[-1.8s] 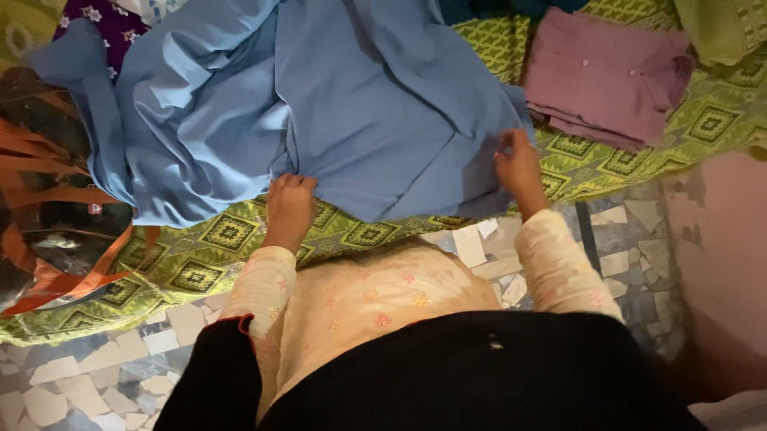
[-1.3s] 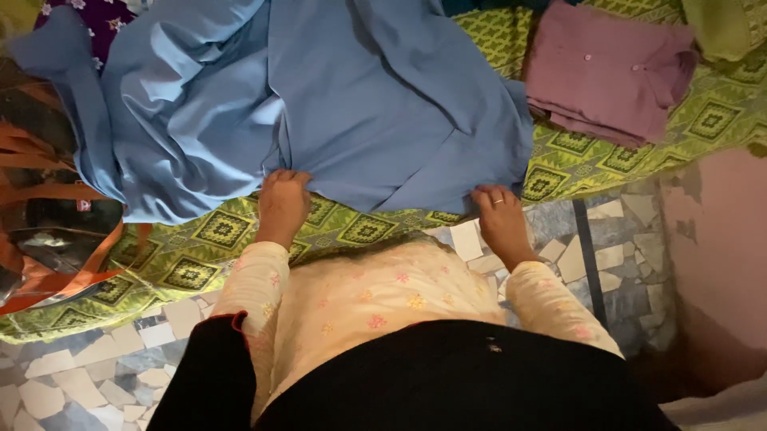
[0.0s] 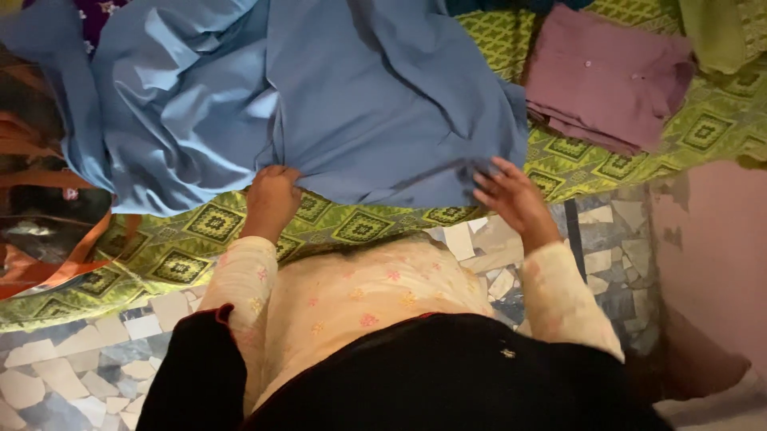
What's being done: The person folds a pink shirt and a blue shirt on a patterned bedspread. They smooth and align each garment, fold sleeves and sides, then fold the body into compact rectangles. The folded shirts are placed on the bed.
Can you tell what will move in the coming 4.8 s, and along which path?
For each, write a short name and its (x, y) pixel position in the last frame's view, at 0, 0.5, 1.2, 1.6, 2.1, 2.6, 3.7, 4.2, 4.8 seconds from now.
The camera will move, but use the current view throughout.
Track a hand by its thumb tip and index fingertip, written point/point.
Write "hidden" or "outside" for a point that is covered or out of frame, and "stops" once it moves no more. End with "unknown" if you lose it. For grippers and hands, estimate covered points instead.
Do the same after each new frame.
blue long-sleeved shirt: (294, 102) (293, 107) (290, 92) (286, 4) outside (237, 111) (285, 132) (322, 135) (357, 119)
left hand: (295, 190)/(298, 175) (291, 192)/(298, 179) (275, 155)/(279, 145) outside outside (383, 234)/(382, 183) (416, 208)/(415, 194) (503, 271)/(497, 262) (540, 258)/(552, 231)
right hand: (500, 176)/(497, 158) (467, 151)/(474, 138) (500, 106)/(503, 101) outside outside (420, 206)/(399, 190) (541, 75)/(547, 68) (560, 94)/(572, 102) (624, 46)/(648, 20)

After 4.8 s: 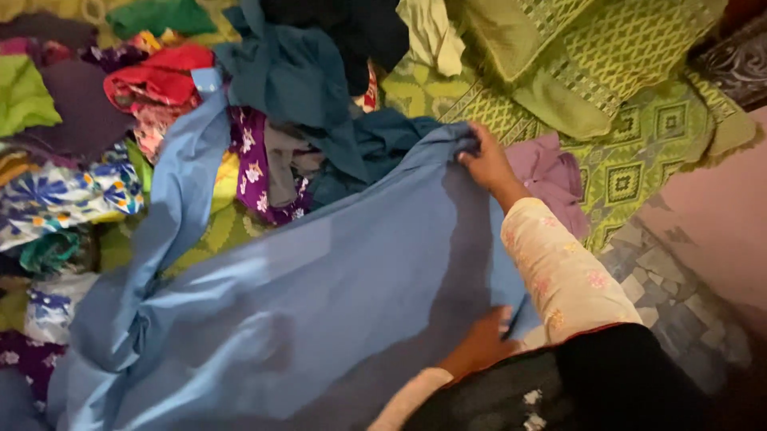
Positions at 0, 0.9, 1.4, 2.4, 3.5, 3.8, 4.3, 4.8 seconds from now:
blue long-sleeved shirt: (300, 311) (317, 346) (303, 344) (286, 312) (292, 330) (276, 329) (246, 354) (255, 346)
left hand: (516, 338)/(512, 306) (317, 264)/(306, 251) (272, 274)/(267, 257) (281, 285)/(258, 259) outside (107, 417)/(94, 414) (77, 411)/(72, 416) outside
right hand: (465, 148)/(469, 125) (338, 245)/(325, 231) (404, 199)/(407, 200) (395, 203)/(394, 176) outside/(252, 430) outside outside outside

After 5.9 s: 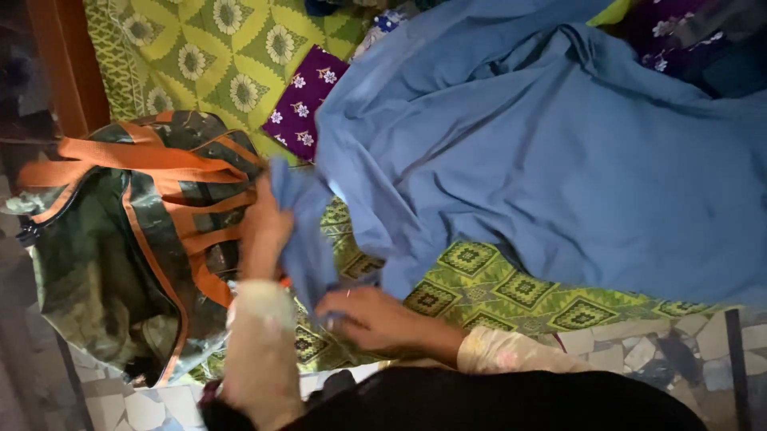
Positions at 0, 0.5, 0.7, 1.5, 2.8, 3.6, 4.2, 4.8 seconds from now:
blue long-sleeved shirt: (563, 174) (572, 179) (574, 182) (569, 195) (515, 184) (520, 176) (531, 161) (542, 189)
left hand: (297, 208)/(274, 183) (344, 122)/(309, 90) (344, 101)/(332, 80) (398, 236)/(390, 206) (507, 280)/(498, 271) (500, 218)/(482, 217) (510, 241)/(502, 240) (500, 263)/(491, 264)
right hand: (333, 328)/(321, 317) (328, 373)/(324, 356) (314, 398)/(311, 381) (566, 272)/(566, 259) (742, 289)/(748, 290) outside outside outside

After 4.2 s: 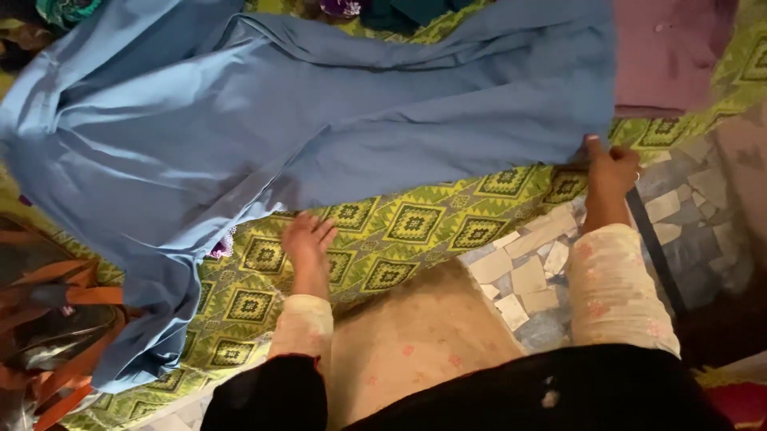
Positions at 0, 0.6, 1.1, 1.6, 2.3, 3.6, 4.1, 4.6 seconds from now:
blue long-sleeved shirt: (306, 120) (328, 145) (291, 144) (244, 142) (223, 132) (293, 176) (290, 199) (311, 201)
left hand: (309, 208)/(310, 207) (317, 231)/(316, 233) (174, 313)/(185, 314) (26, 112)/(32, 115) (64, 203)/(62, 203) (61, 277)/(57, 276) (127, 310)/(110, 297) (134, 311)/(119, 307)
right hand: (599, 140)/(617, 146) (554, 143)/(558, 125) (318, 185)/(304, 160) (279, 169)/(288, 163) (275, 154)/(282, 146) (405, 221)/(416, 221) (326, 229)/(344, 197) (351, 217)/(359, 187)

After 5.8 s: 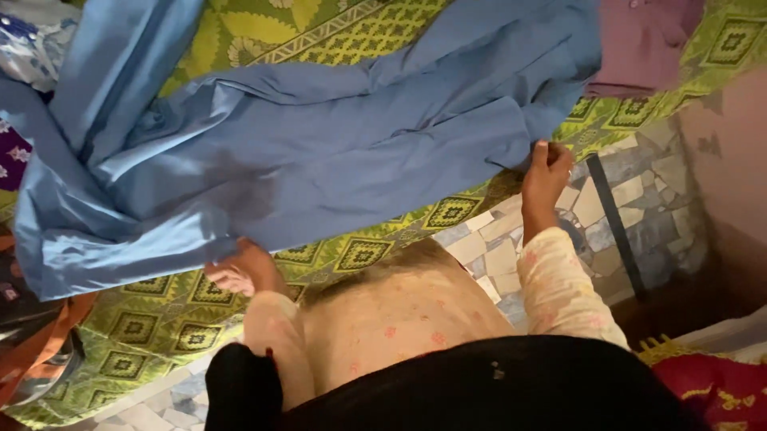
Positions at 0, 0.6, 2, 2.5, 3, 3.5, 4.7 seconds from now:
blue long-sleeved shirt: (300, 162) (283, 172) (289, 171) (283, 176) (281, 178) (283, 179) (296, 175)
left hand: (242, 242)/(208, 264) (207, 235)/(170, 242) (326, 197)/(287, 178) (347, 181)/(335, 154) (332, 192)/(338, 173) (318, 194)/(317, 185) (495, 124)/(487, 113)
right hand: (541, 143)/(554, 141) (500, 142)/(517, 121) (493, 144)/(492, 128) (487, 115)/(488, 84) (500, 131)/(525, 107) (495, 117)/(510, 112) (577, 157)/(583, 151)

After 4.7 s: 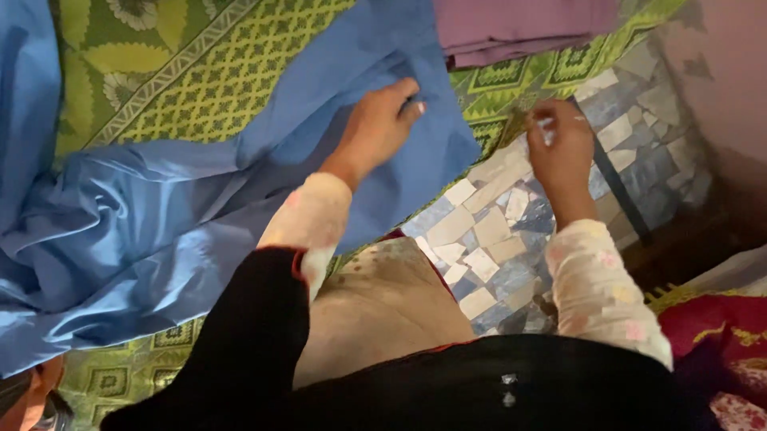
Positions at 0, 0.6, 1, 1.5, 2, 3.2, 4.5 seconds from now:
blue long-sleeved shirt: (210, 210) (203, 208) (197, 212) (215, 216) (220, 219) (250, 200) (132, 259)
left hand: (423, 106)/(413, 96) (455, 129)/(460, 113) (438, 93)/(436, 84) (450, 107)/(453, 86) (303, 247)/(274, 221) unknown
right hand: (524, 123)/(529, 115) (449, 170)/(452, 134) (481, 168)/(482, 165) (483, 147)/(499, 142) (355, 242)/(339, 211) outside (211, 319)/(191, 316)

